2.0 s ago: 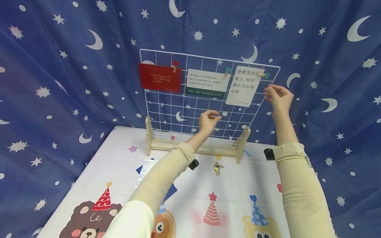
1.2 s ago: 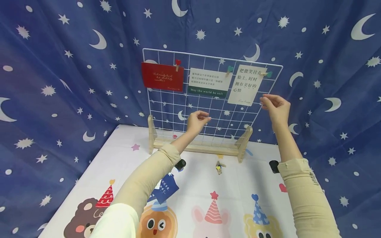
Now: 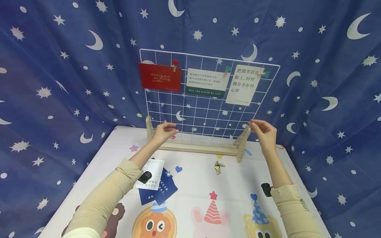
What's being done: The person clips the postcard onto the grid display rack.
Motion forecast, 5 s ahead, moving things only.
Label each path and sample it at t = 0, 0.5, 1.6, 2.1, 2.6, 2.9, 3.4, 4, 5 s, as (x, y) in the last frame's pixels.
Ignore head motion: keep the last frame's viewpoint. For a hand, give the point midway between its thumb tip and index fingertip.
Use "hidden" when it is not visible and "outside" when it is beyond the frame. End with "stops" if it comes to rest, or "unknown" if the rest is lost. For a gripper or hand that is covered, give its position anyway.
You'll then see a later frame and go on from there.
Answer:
white postcard with large grey characters: (151, 174) (151, 174) (151, 174) (151, 174) (151, 174) (151, 174) (148, 177) (142, 177) (139, 166)
left hand: (176, 129) (170, 142) (159, 170) (158, 168) (156, 169) (156, 168) (154, 170) (151, 168) (141, 160)
right hand: (251, 122) (249, 134) (224, 161) (224, 165) stops

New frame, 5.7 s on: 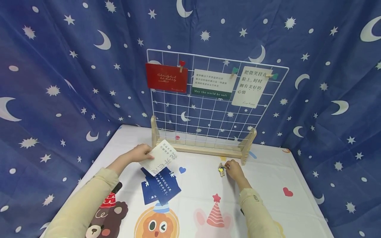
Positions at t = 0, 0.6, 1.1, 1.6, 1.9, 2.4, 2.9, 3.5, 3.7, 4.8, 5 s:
white postcard with large grey characters: (158, 157) (160, 143) (164, 142) (164, 143) (164, 143) (165, 143) (164, 142) (167, 140) (167, 139) (163, 122) (164, 120)
wooden clip with dark green decoration: (224, 167) (224, 167) (225, 167) (224, 167) (224, 166) (225, 164) (229, 161) (230, 160) (230, 159) (220, 153) (216, 152)
left hand: (153, 158) (153, 143) (158, 143) (158, 144) (158, 144) (160, 144) (159, 143) (160, 139) (160, 138) (155, 125) (156, 123)
right hand: (226, 168) (226, 168) (225, 169) (224, 168) (224, 167) (225, 164) (228, 161) (228, 160) (227, 158) (219, 153) (216, 153)

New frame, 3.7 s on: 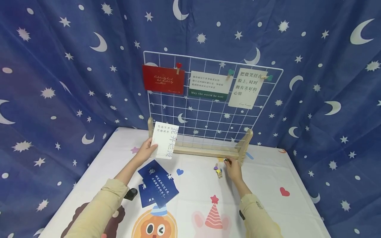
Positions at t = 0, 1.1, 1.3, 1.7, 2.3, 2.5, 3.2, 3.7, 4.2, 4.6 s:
white postcard with large grey characters: (164, 140) (160, 123) (161, 121) (162, 118) (161, 112) (162, 111) stops
wooden clip with dark green decoration: (227, 160) (217, 154) (213, 153) (208, 149) (200, 144) (197, 138) (185, 110) (182, 105) (178, 102) (176, 101)
left hand: (157, 140) (152, 127) (153, 124) (154, 121) (153, 115) (154, 115) stops
right hand: (225, 159) (216, 154) (214, 154) (208, 149) (200, 142) (197, 137) (189, 110) (186, 103) (180, 101) (179, 100)

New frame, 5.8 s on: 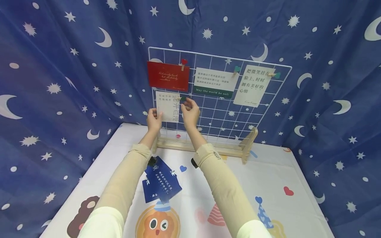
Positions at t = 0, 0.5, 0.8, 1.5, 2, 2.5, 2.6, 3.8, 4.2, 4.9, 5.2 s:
left hand: (160, 110) (158, 110) (157, 110) (154, 111) (161, 119) (167, 136) (167, 140) (167, 181) (167, 181) (167, 185) (168, 185)
right hand: (184, 101) (186, 104) (188, 105) (195, 109) (203, 114) (211, 124) (211, 127) (230, 157) (232, 165) (235, 174) (234, 175)

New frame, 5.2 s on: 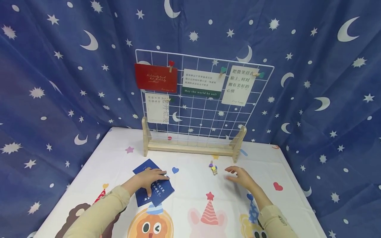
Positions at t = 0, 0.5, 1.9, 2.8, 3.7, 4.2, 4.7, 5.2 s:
blue postcard with two lines of small white text: (157, 187) (158, 186) (157, 186) (174, 181) (177, 179) (184, 168) (186, 163) (189, 165)
wooden clip with purple decoration: (211, 165) (211, 165) (211, 165) (212, 164) (210, 162) (211, 150) (215, 148) (220, 149)
left hand: (160, 187) (160, 186) (155, 177) (171, 177) (174, 176) (177, 167) (179, 162) (178, 160)
right hand: (226, 173) (221, 172) (217, 167) (213, 162) (212, 163) (212, 152) (216, 149) (218, 149)

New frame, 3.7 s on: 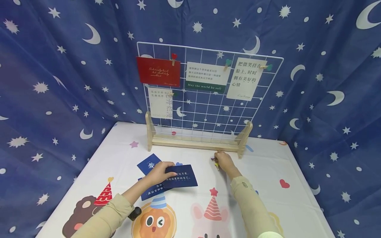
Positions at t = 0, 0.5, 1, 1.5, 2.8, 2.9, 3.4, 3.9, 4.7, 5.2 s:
blue postcard with two lines of small white text: (180, 176) (186, 165) (189, 160) (192, 161) (192, 151) (192, 153) (190, 147) (191, 141) (190, 128) (194, 122)
wooden clip with purple decoration: (214, 159) (215, 146) (220, 145) (224, 146) (224, 148) (225, 147) (230, 144) (227, 137) (223, 133) (224, 123)
left hand: (177, 172) (180, 163) (182, 158) (181, 156) (176, 147) (176, 147) (173, 145) (175, 139) (175, 130) (177, 122)
right hand: (216, 160) (216, 148) (221, 145) (223, 146) (225, 147) (226, 146) (229, 143) (228, 136) (225, 132) (226, 123)

